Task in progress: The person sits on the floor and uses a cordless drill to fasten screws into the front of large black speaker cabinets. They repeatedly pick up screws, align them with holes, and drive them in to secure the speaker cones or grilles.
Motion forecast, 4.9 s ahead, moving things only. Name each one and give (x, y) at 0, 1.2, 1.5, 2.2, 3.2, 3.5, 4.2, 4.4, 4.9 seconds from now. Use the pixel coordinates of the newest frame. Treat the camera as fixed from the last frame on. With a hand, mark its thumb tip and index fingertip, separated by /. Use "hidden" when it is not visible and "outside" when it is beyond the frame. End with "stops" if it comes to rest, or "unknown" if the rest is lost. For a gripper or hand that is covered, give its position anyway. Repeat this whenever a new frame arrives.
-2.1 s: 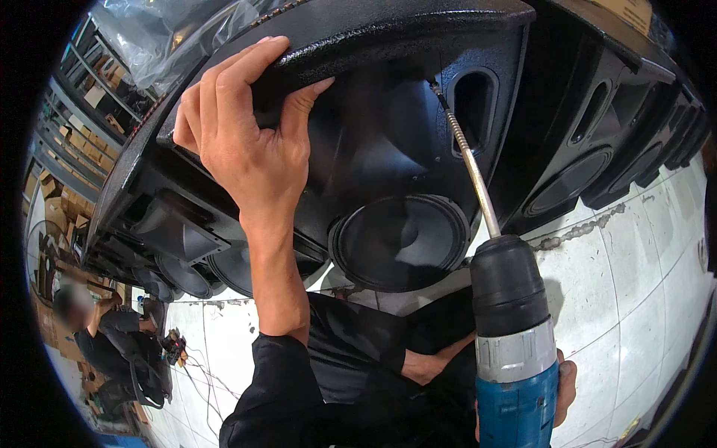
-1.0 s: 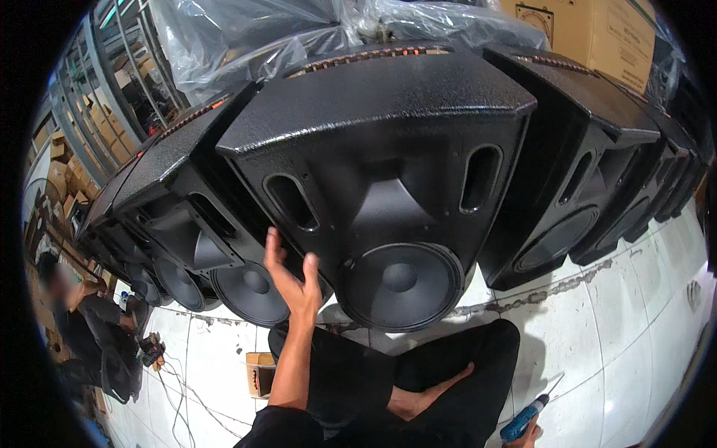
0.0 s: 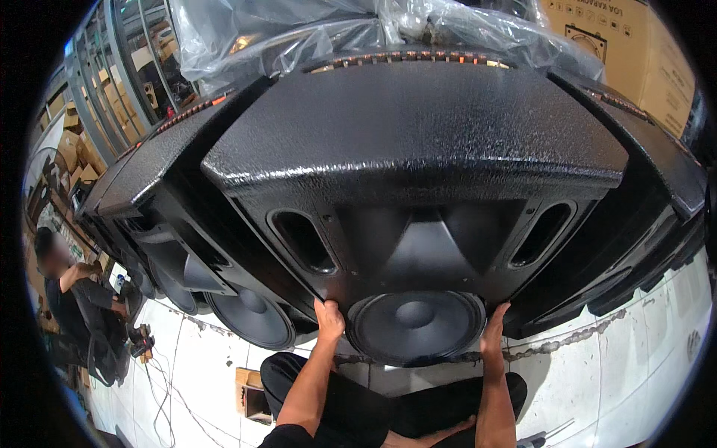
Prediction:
blue cordless drill: (530, 441) outside (537, 445) outside outside outside outside outside outside
small black screw: hidden hidden hidden hidden hidden hidden (347, 361) (343, 366) (397, 328)
left hand: (328, 299)/(329, 282) (266, 409)/(268, 401) (278, 404)/(279, 396) (263, 410)/(267, 400) (268, 405)/(273, 401) (244, 385)/(250, 382) (334, 357)/(354, 359) (336, 365)/(351, 363) (389, 312)/(400, 326)
right hand: (507, 301)/(501, 296) outside outside/(544, 446) outside/(539, 444) outside outside outside/(496, 439) outside/(492, 440) outside

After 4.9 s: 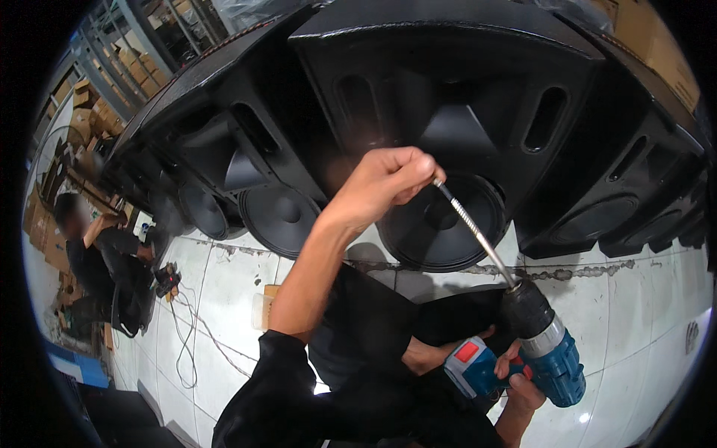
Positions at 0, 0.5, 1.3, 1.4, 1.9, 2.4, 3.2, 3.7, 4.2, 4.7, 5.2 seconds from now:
blue cordless drill: (546, 347) (569, 316) (564, 310) (565, 308) (560, 311) (560, 306) (555, 363) (571, 360) (530, 332) (499, 317) (513, 329)
small black screw: (436, 179) (522, 75) (515, 78) (517, 75) (514, 65) (511, 66) hidden hidden hidden hidden hidden
small black screw: hidden hidden hidden hidden hidden hidden (462, 127) (459, 123) (465, 71) (469, 69) (472, 69)
left hand: (430, 159)/(437, 182) (515, 73)/(531, 82) (509, 77)/(526, 84) (509, 74)/(526, 82) (495, 129)/(516, 136) (472, 248)/(476, 251) (429, 104)/(446, 113) (420, 103)/(434, 112) (419, 70)/(454, 67) (420, 67)/(452, 65) (423, 66)/(454, 66)
right hand: (510, 377)/(513, 345) (550, 329)/(589, 321) (533, 328)/(581, 307) (532, 325)/(581, 303) (531, 327)/(580, 310) (553, 321)/(580, 297) (512, 366)/(578, 342) (510, 366)/(571, 339) (489, 338)/(538, 329) (466, 324)/(508, 323) (482, 341)/(547, 340)

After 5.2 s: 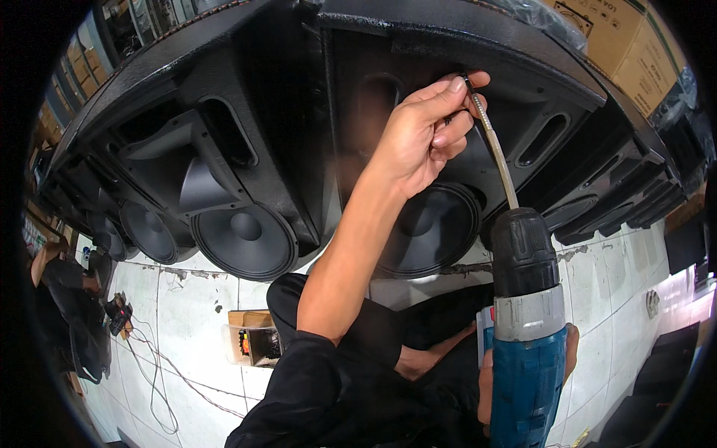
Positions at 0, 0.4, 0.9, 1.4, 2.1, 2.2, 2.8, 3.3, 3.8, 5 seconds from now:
blue cordless drill: (529, 327) (518, 341) (527, 336) (531, 308) (522, 322) (511, 316) (443, 336) (455, 325) (457, 327) (477, 352)
small black screw: (466, 80) (457, 74) (459, 67) (453, 72) hidden hidden hidden hidden hidden hidden
left hand: (457, 80)/(484, 85) (461, 138)/(486, 132) (437, 286)/(449, 277) (424, 255)/(427, 245) (304, 267)/(291, 253) (263, 300)/(251, 293) (245, 345)/(240, 343) (224, 341)/(219, 340) (276, 351)/(276, 350) (281, 254)/(303, 254)
right hand: (504, 343)/(558, 330) (505, 352)/(565, 339) (510, 348)/(569, 328) (498, 352)/(568, 306) (492, 351)/(489, 330) (488, 348)/(480, 331) (441, 365)/(439, 353) (458, 362)/(467, 335) (455, 357)/(465, 327) (448, 378)/(475, 335)

